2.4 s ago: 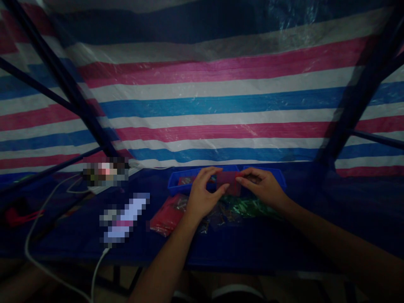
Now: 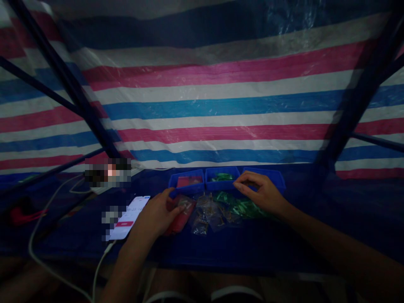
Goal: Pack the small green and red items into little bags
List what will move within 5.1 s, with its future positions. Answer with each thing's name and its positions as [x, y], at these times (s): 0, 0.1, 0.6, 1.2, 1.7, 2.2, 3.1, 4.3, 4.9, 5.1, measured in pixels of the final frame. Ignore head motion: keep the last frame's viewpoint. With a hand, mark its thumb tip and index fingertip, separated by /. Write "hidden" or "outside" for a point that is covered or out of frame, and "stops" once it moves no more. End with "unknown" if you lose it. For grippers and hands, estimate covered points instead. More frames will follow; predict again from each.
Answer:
small red zip bag of parts: [181, 211] [182, 211] [190, 193] [229, 174] [230, 185] [231, 189] [231, 185] [232, 183] [211, 169] [190, 169]
left hand: [182, 204]/[175, 189] [180, 204]/[175, 189] [198, 190]/[195, 175] [226, 179]/[220, 167] [229, 182]/[225, 171] [241, 198]/[239, 182] [234, 190]/[231, 174] [236, 191]/[236, 182] [205, 171]/[197, 160] [187, 168]/[182, 159]
right hand: [237, 185]/[235, 187] [237, 185]/[235, 188] [236, 187]/[233, 183] [237, 183]/[237, 176] [238, 182]/[238, 179] [237, 182]/[236, 176] [240, 179]/[241, 177] [241, 178]/[242, 172] [246, 170]/[246, 165] [244, 171]/[244, 167]

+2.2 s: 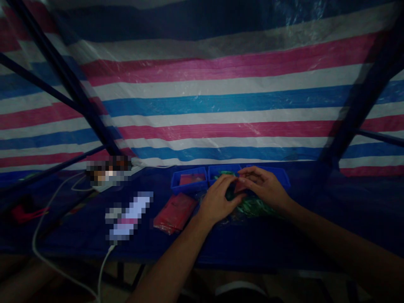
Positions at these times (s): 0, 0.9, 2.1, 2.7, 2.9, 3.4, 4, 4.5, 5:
small red zip bag of parts: [237, 187] [236, 183] [237, 181] [215, 167] [194, 167] [194, 176] stops
small red zip bag of parts: [175, 212] [175, 212] [175, 212] [175, 212] [175, 212] [175, 212] [175, 212] [179, 202] [236, 184]
left hand: [245, 196]/[243, 180] [238, 188]/[234, 172] [240, 189]/[240, 180] [208, 169]/[200, 158] [189, 166]/[184, 157] [189, 176]/[187, 174] [182, 202]/[175, 198] [175, 194]/[174, 189] [237, 185]/[236, 172]
right hand: [242, 180]/[240, 174] [244, 177]/[244, 175] [245, 176]/[246, 170] [250, 168]/[249, 162] [249, 169]/[248, 164] [247, 171]/[246, 168] [246, 172]/[244, 171] [246, 172]/[244, 170] [242, 182]/[240, 173]

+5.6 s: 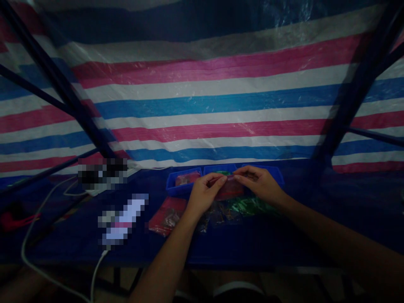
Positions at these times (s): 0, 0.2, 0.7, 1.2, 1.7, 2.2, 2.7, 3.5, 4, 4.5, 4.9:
left hand: [226, 179]/[228, 179] [227, 180]/[228, 179] [225, 179]/[225, 179] [227, 182]/[224, 174] [233, 187]/[228, 174] [225, 180]/[221, 165] [224, 179]/[218, 176] [223, 180]/[220, 170] [225, 181]/[222, 170] [224, 181]/[220, 174] [222, 181]/[219, 169]
right hand: [236, 178]/[235, 175] [237, 177]/[235, 177] [234, 183]/[234, 176] [234, 181]/[233, 178] [238, 173]/[241, 181] [242, 166]/[239, 177] [242, 168]/[241, 174] [233, 187]/[231, 172] [236, 182]/[233, 182] [237, 178]/[235, 178] [239, 174]/[233, 165]

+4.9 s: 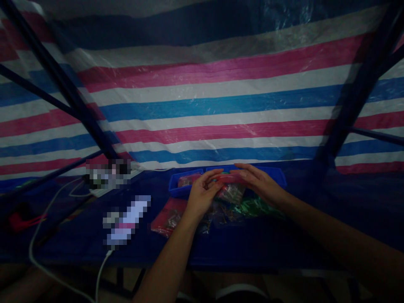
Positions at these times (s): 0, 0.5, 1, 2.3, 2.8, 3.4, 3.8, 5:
left hand: [224, 182]/[221, 170] [228, 184]/[225, 177] [227, 183]/[228, 179] [231, 186]/[231, 180] [231, 186]/[228, 180] [237, 189]/[236, 179] [231, 185]/[234, 181] [236, 188]/[232, 181]
right hand: [241, 175]/[235, 166] [244, 174]/[249, 151] [237, 188]/[233, 175] [238, 182]/[235, 180] [238, 182]/[236, 179] [237, 184]/[235, 172] [239, 183]/[237, 171] [243, 173]/[242, 173]

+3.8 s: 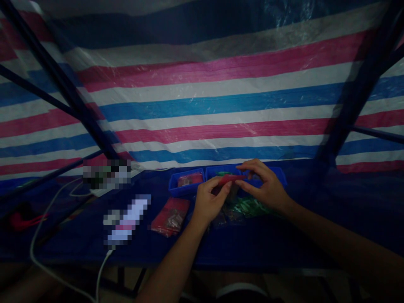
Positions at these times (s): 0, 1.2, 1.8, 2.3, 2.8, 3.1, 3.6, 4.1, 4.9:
small red zip bag of parts: [232, 185] [234, 179] [232, 176] [230, 178] [230, 178] [199, 169] [195, 176] [195, 178] [190, 179]
left hand: [231, 184]/[234, 180] [236, 187]/[232, 180] [228, 179]/[215, 166] [229, 182]/[228, 176] [226, 182]/[224, 178] [195, 171]/[192, 167] [189, 177]/[191, 173] [200, 177]/[200, 174] [185, 203]/[178, 200]
right hand: [239, 183]/[237, 170] [243, 172]/[242, 172] [242, 173]/[244, 162] [238, 181]/[235, 174] [238, 181]/[235, 172] [242, 172]/[240, 167] [240, 175]/[237, 171] [239, 177]/[235, 173] [237, 180]/[234, 177]

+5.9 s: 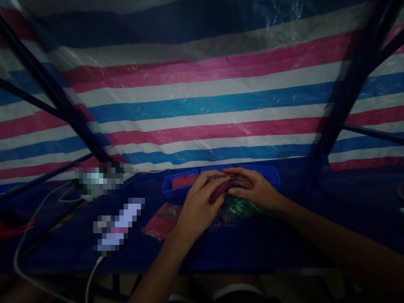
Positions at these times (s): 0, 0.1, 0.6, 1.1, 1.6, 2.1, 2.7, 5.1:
small red zip bag of parts: [222, 188] [224, 185] [224, 183] [227, 183] [224, 187] [225, 186] [229, 185] [185, 180]
left hand: [222, 193]/[231, 178] [227, 191]/[235, 174] [224, 183]/[220, 179] [224, 182]/[225, 180] [223, 181]/[225, 178] [221, 179]/[223, 177] [231, 194]/[229, 185] unknown
right hand: [230, 193]/[225, 174] [231, 189]/[228, 180] [233, 181]/[230, 176] [233, 180]/[232, 178] [232, 183]/[230, 180] [233, 181]/[231, 180] [233, 178]/[234, 178] [233, 177]/[235, 183]

